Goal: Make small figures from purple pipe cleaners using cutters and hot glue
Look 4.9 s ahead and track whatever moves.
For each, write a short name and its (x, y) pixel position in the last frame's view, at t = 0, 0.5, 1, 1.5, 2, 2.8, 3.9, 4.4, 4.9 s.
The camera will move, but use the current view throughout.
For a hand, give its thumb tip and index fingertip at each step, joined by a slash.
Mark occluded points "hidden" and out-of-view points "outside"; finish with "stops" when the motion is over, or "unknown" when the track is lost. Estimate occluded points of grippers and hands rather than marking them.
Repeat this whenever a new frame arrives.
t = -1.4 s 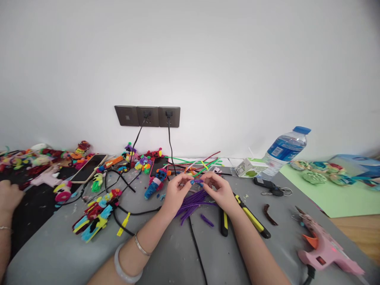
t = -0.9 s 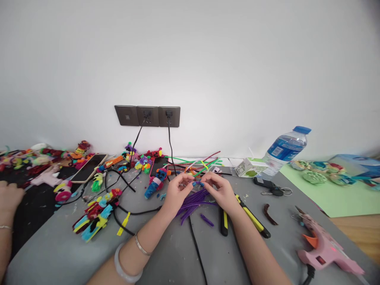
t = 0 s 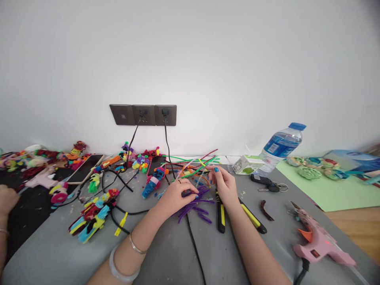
long purple pipe cleaner: hidden (193, 191) (197, 178) (197, 173) (205, 175) (211, 171) stops
left hand: (196, 195)/(200, 195) (191, 190)/(194, 193) (190, 183)/(192, 183) (187, 181)/(189, 178) (191, 184)/(195, 181) (198, 209)/(199, 209) (201, 200)/(207, 205) (201, 215)/(201, 215) (205, 222)/(204, 215)
right hand: (215, 167)/(205, 170) (215, 168)/(205, 169) (205, 177)/(198, 175) (213, 169)/(210, 168) (204, 177)/(202, 177) (211, 171)/(212, 170) stops

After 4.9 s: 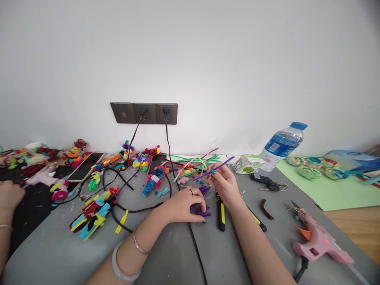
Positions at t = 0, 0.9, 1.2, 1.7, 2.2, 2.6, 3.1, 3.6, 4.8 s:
long purple pipe cleaner: (214, 169) (214, 169) (214, 169) (214, 169) (213, 170) (213, 170) (215, 170) (210, 174) (208, 175)
short folded purple pipe cleaner: (204, 208) (207, 201) (200, 212) (203, 211) (203, 209) (205, 203) (190, 181) (194, 179) (196, 179)
left hand: (204, 221)/(204, 214) (202, 204)/(204, 201) (206, 222)/(206, 214) (197, 212)/(199, 211) (200, 208)/(201, 207) (201, 202)/(203, 203) (194, 184)/(195, 181) (192, 183)/(194, 178) (192, 181)/(193, 178)
right hand: (211, 170)/(213, 169) (212, 171)/(214, 169) (212, 170)/(213, 169) (212, 171)/(213, 169) (211, 170)/(213, 170) (212, 171)/(213, 169) (213, 171)/(215, 170) (208, 174)/(211, 174) (204, 178)/(202, 176)

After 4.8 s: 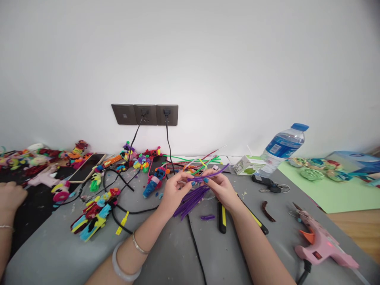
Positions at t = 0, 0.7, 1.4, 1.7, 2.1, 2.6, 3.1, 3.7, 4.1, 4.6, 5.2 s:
long purple pipe cleaner: (208, 177) (210, 178) (210, 180) (211, 179) (211, 181) (210, 182) (210, 180) (210, 183) (207, 181) (207, 186) (207, 181)
short folded purple pipe cleaner: (197, 180) (197, 180) (198, 182) (198, 182) (199, 185) (202, 190) (197, 185) (204, 209) stops
left hand: (192, 182)/(193, 179) (192, 183)/(194, 179) (193, 183)/(195, 180) (192, 184)/(195, 180) (193, 184)/(196, 182) (199, 187)/(198, 185) (196, 183)/(194, 179) (201, 185)/(198, 186) (199, 184)/(194, 186) (209, 205)/(202, 204) (204, 197)/(203, 200)
right hand: (205, 179)/(202, 177) (203, 180)/(202, 179) (205, 181)/(203, 182) (205, 181)/(204, 183) (205, 185)/(205, 187) (207, 189)/(206, 192) (206, 183)/(206, 184) (202, 185)/(204, 187) (208, 181)/(206, 181) (205, 188)/(205, 187) (206, 179)/(206, 178)

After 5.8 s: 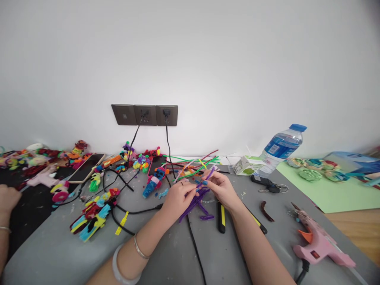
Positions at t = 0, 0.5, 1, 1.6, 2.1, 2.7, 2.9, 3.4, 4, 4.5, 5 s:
pink hot glue gun: (318, 242) (318, 242) (318, 242) (318, 242) (321, 241) (298, 210) (277, 207) (242, 204) (238, 207) stops
left hand: (195, 189)/(200, 197) (193, 184)/(195, 182) (197, 187)/(197, 189) stops
right hand: (203, 181)/(203, 180) (202, 179)/(202, 179) (202, 181)/(201, 181) (233, 195)/(228, 192) (301, 241)/(297, 240) (300, 236)/(293, 220) (270, 223)/(268, 236) (245, 217)/(241, 235) (237, 221)/(231, 230) (235, 219)/(233, 233) (235, 219)/(228, 224)

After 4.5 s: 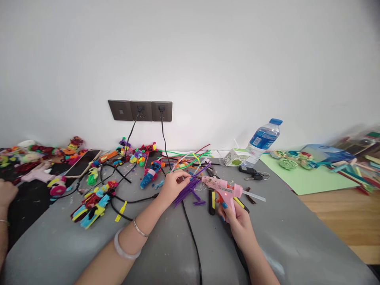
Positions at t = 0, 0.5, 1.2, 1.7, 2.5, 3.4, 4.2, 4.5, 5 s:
pink hot glue gun: (224, 189) (225, 189) (225, 188) (265, 193) (306, 220) (283, 216) (293, 217) stops
right hand: (223, 202)/(222, 215) (223, 202)/(218, 208) (222, 201)/(219, 209) (263, 200)/(248, 202) (305, 216)/(294, 216) (284, 199)/(270, 207) (204, 168)/(202, 169) (203, 168)/(202, 171) (202, 168)/(203, 175)

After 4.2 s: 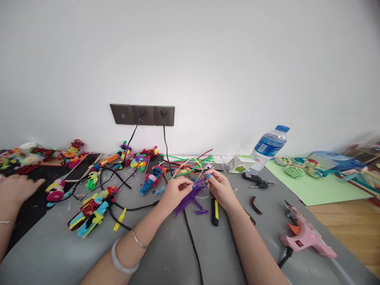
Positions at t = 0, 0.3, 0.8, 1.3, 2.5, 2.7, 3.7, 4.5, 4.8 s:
long purple pipe cleaner: (201, 181) (200, 181) (198, 180) (196, 179) stops
left hand: (193, 185)/(195, 188) (191, 184)/(193, 186) (189, 181)/(191, 183) (187, 179)/(189, 181) stops
right hand: (207, 175)/(204, 176) (206, 175)/(205, 177) (205, 175)/(206, 181) (202, 177)/(202, 181) (199, 178)/(199, 182) stops

